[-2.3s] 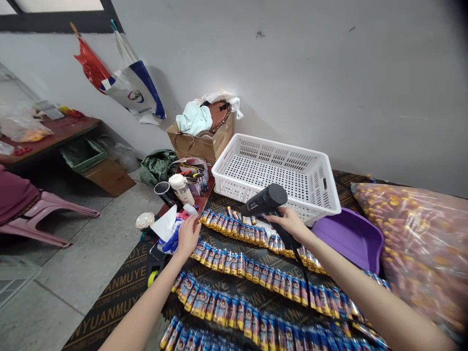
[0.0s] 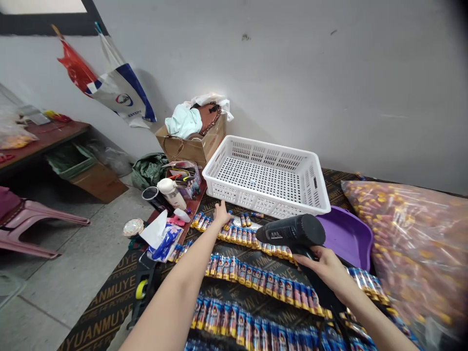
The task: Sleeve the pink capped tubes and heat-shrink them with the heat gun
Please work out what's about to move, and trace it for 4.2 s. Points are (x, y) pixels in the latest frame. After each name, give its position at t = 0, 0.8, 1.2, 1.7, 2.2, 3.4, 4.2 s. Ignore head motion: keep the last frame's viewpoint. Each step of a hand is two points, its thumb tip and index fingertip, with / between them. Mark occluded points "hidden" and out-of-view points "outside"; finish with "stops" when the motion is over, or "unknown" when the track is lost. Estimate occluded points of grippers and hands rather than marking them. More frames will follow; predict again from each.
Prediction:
black heat gun: (297, 235) (233, 202) (220, 211) (272, 226) (285, 229) (331, 247) (246, 220)
left hand: (231, 214)/(223, 200) (175, 248)/(175, 244) (164, 268)/(165, 264) (177, 261)/(177, 258) (178, 263)/(179, 259) (244, 219)/(251, 213) (178, 232)/(182, 227)
right hand: (293, 251)/(291, 249) (230, 217)/(229, 211) (222, 226)/(221, 221) (275, 246)/(271, 237) (285, 247)/(282, 239) (325, 265)/(323, 260) (245, 237)/(243, 232)

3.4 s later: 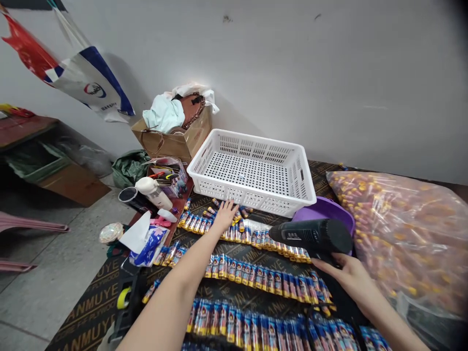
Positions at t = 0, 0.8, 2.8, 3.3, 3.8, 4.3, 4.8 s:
black heat gun: (317, 240) (233, 218) (246, 222) (242, 220) (282, 233) (285, 238) (243, 205)
left hand: (233, 216)/(240, 209) (162, 236)/(167, 229) (182, 225)/(183, 224) (196, 222)/(187, 217) (210, 228)/(196, 212) (213, 215)/(205, 198) (173, 225)/(171, 218)
right hand: (312, 258)/(310, 254) (232, 236)/(231, 230) (245, 239)/(243, 235) (241, 237)/(238, 231) (280, 251)/(279, 252) (281, 256)/(280, 251) (239, 220)/(241, 216)

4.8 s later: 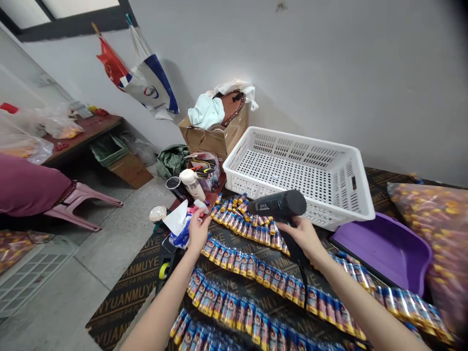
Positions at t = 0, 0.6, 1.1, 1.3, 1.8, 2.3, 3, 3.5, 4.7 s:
black heat gun: (281, 208) (238, 206) (251, 215) (262, 219) (312, 239) (394, 276) outside (411, 291) (246, 207)
left hand: (208, 217)/(207, 209) (168, 287)/(169, 279) (175, 289)/(176, 281) (176, 289)/(177, 281) (178, 297)/(178, 287) (175, 340)/(174, 320) outside/(220, 343) outside/(219, 343) (182, 318)/(184, 311)
right hand: (276, 223)/(277, 219) (239, 220)/(236, 213) (253, 232)/(254, 229) (264, 237)/(263, 229) (315, 261)/(309, 248) (399, 307)/(388, 293) outside (414, 318)/(401, 309) (244, 222)/(243, 214)

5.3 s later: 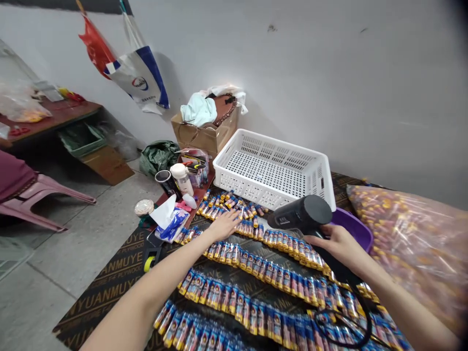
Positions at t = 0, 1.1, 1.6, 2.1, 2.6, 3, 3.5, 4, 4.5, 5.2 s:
black heat gun: (304, 217) (278, 218) (300, 228) (279, 219) (270, 216) (274, 216) (263, 204) (235, 198) (271, 210) (232, 200)
left hand: (236, 229)/(241, 223) (211, 198)/(214, 196) (238, 211)/(229, 201) (209, 205)/(210, 206) (220, 216)/(214, 213) (225, 219)/(218, 211) unknown
right hand: (305, 236)/(302, 231) (276, 232)/(272, 227) (297, 244)/(295, 242) (277, 232)/(274, 229) (268, 230)/(266, 226) (272, 231)/(269, 226) (260, 219)/(259, 214) (233, 211)/(230, 204) (270, 226)/(268, 220) (233, 212)/(230, 207)

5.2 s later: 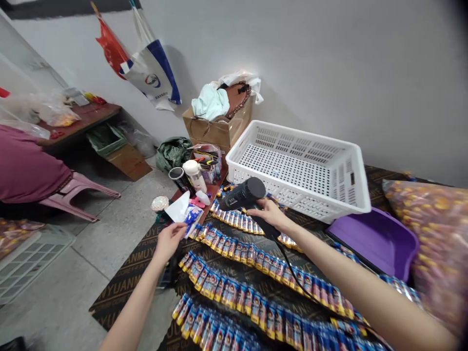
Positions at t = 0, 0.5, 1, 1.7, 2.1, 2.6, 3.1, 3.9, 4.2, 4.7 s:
black heat gun: (246, 197) (341, 224) outside outside outside outside outside (456, 266) outside outside
left hand: (188, 227)/(187, 225) (194, 264)/(192, 258) outside/(199, 333) outside (401, 350)/(374, 331) (344, 303)/(337, 300) (380, 287)/(382, 280) (305, 241)/(300, 235) (320, 249)/(316, 242) (349, 263)/(351, 252)
right hand: (248, 211)/(244, 204) (349, 247)/(341, 239) outside outside outside outside outside (464, 287)/(436, 275) outside/(459, 277) outside

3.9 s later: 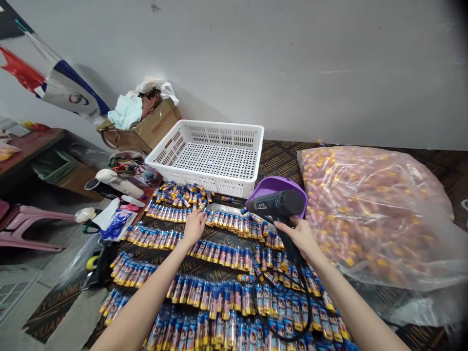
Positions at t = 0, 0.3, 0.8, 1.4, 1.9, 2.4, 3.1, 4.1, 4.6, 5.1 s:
black heat gun: (279, 208) (295, 203) (307, 224) (258, 205) (234, 208) (294, 231) (225, 209) (317, 240) (329, 247) (318, 239)
sleeved tube with blue and yellow ends: hidden hidden (253, 205) (275, 205) (295, 206) stops
left hand: (206, 217)/(207, 214) (219, 221)/(221, 216) (246, 226)/(251, 217) (188, 214)/(187, 208) (184, 219)/(189, 215) (225, 215)/(218, 206) (176, 202)/(175, 201) (195, 221)/(195, 221) (229, 232)/(230, 231) (250, 225)/(259, 223)
right hand: (275, 221)/(275, 218) (288, 216)/(290, 215) (301, 238)/(301, 236) (255, 217)/(257, 214) (232, 222)/(233, 217) (290, 249)/(290, 241) (222, 222)/(224, 218) (316, 260)/(310, 253) (324, 269)/(319, 260) unknown

